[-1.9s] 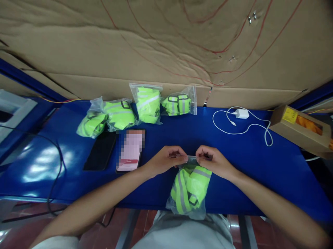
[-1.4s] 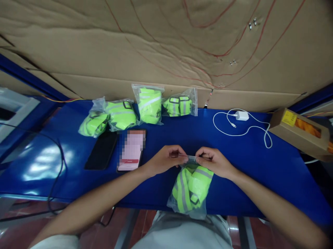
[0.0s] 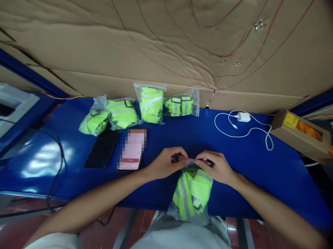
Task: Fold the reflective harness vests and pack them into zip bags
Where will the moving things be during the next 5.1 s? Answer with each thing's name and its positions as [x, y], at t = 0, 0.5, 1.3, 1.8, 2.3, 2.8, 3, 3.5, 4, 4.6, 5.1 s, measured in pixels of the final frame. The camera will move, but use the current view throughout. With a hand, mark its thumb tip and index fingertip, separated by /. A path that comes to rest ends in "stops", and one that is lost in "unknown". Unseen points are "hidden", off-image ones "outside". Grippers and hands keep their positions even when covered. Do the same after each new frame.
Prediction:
zip bag with neon reflective vest: [192, 192] [195, 187] [196, 182] [189, 169] [196, 160] [200, 144] [214, 121] [216, 102] [218, 103] stops
neon reflective harness vest: [95, 122] [95, 122] [95, 122] [95, 122] [95, 122] [95, 122] [95, 122] [95, 122] [86, 125] [141, 139] [195, 143]
clear zip bag: [96, 117] [96, 117] [96, 117] [96, 117] [96, 117] [96, 117] [96, 117] [96, 117] [87, 120] [149, 131] [205, 151]
left hand: [191, 163]/[187, 162] [190, 159]/[184, 161] [188, 156]/[183, 158] [180, 143]/[180, 145] [189, 161]/[187, 146] [184, 153]/[182, 135] [186, 157]/[185, 140] [185, 158]/[188, 146] [120, 110]/[108, 96] [147, 158]/[128, 131] [197, 173]/[208, 158]
right hand: [196, 162]/[196, 163] [199, 159]/[207, 161] [205, 147]/[210, 153] [207, 143]/[208, 147] [221, 136]/[214, 139] [201, 157]/[203, 139] [211, 134]/[217, 120] [214, 113]/[233, 95] [215, 117]/[231, 102] [209, 152]/[203, 149] [222, 159]/[218, 157]

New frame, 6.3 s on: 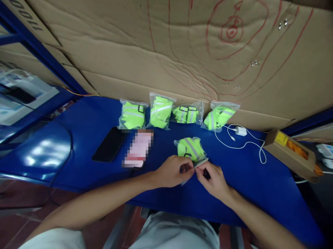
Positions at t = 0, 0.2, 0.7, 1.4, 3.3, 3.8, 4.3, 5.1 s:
neon reflective harness vest: [190, 149] [190, 149] [190, 137] [211, 139] hidden hidden [183, 183] [211, 140]
clear zip bag: [191, 156] [191, 155] [190, 144] [205, 139] hidden hidden [188, 165] [209, 136]
left hand: [194, 172]/[192, 173] [192, 172]/[190, 174] [186, 153]/[187, 155] [179, 141]/[177, 143] [188, 156]/[188, 151] [189, 157]/[188, 152] unknown
right hand: [198, 170]/[201, 175] [198, 170]/[202, 177] [205, 160]/[197, 166] [229, 140]/[232, 140] unknown

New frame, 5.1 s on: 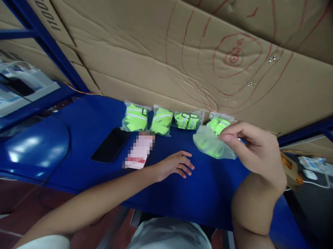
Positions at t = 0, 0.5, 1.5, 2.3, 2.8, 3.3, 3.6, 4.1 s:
neon reflective harness vest: [212, 145] [213, 135] [201, 146] [211, 145] [196, 144] [195, 137] stops
clear zip bag: [212, 141] [221, 124] [212, 130] [229, 126] [246, 124] [246, 141] [244, 141] [225, 141]
left hand: [191, 162]/[192, 156] [190, 160]/[190, 155] [195, 160]/[192, 158] [195, 154]/[191, 159] [191, 149]/[186, 154] [164, 121]/[160, 119] [137, 115]/[125, 107] [174, 135]/[172, 109]
right hand: [215, 130]/[215, 133] [239, 110]/[233, 112] [233, 105]/[230, 110] [271, 99]/[262, 104] [290, 101]/[279, 105] [266, 120]/[261, 124] [265, 131]/[263, 134] [250, 124]/[239, 128]

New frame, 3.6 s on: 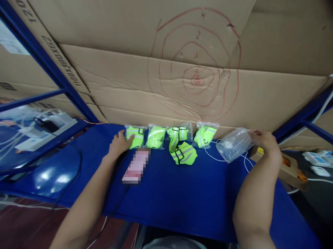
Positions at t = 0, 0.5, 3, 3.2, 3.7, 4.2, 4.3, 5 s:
clear zip bag: [235, 145] [195, 144] [225, 150] stops
neon reflective harness vest: [135, 137] [135, 137] [171, 157] [183, 167] [183, 167] [182, 173] stops
clear zip bag: [135, 136] [135, 136] [171, 156] [183, 166] [183, 165] [181, 172] stops
left hand: [135, 134]/[125, 130] [158, 146]/[156, 125] unknown
right hand: [250, 132]/[250, 135] [209, 128]/[206, 132] [186, 151]/[184, 144] [187, 155]/[186, 156] [186, 157]/[187, 161] [176, 168]/[178, 171] stops

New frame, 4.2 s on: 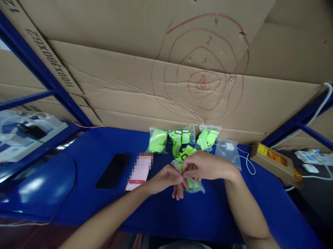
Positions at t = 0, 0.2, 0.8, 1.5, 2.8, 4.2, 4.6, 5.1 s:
neon reflective harness vest: [191, 180] [192, 181] [192, 183] [193, 186] [193, 183] [194, 189] [197, 192] [199, 191]
clear zip bag: [190, 178] [191, 179] [191, 181] [192, 184] [192, 182] [193, 187] [196, 190] [198, 190]
left hand: [182, 178]/[188, 190] [185, 177]/[186, 191] [184, 175]/[184, 187] [186, 178]/[185, 188] [187, 180]/[184, 190] [188, 186]/[183, 198] [191, 190]/[186, 200] [192, 188]/[192, 195]
right hand: [187, 176]/[189, 179] [186, 176]/[187, 179] [188, 175]/[189, 179] [192, 178]/[190, 181] [193, 178]/[188, 177] [193, 183]/[195, 184] [191, 186]/[196, 190] [191, 185]/[196, 188]

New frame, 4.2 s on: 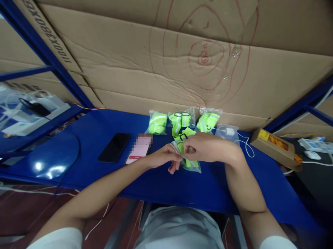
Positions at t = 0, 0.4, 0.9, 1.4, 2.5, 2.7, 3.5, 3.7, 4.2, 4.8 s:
neon reflective harness vest: [189, 160] [191, 163] [194, 162] [191, 153] [189, 165] [188, 167] [187, 138] [188, 136] [211, 135] [211, 136]
clear zip bag: [188, 159] [190, 162] [192, 161] [188, 152] [187, 163] [186, 163] [183, 134] [183, 133] [208, 136] [212, 136]
left hand: [183, 159]/[178, 170] [186, 162]/[181, 172] [187, 160]/[187, 169] [185, 152]/[182, 161] [187, 165]/[185, 169] [185, 162]/[182, 170] [168, 133]/[163, 138] [169, 138]/[163, 143] [186, 162]/[188, 160] [187, 158]/[189, 157]
right hand: [188, 156]/[191, 157] [187, 159]/[191, 162] [186, 157]/[191, 160] [185, 148]/[189, 148] [182, 159]/[192, 162] [183, 160]/[190, 163] [189, 141]/[193, 146] [192, 130]/[189, 132] [209, 122]/[210, 126] [214, 108]/[217, 118]

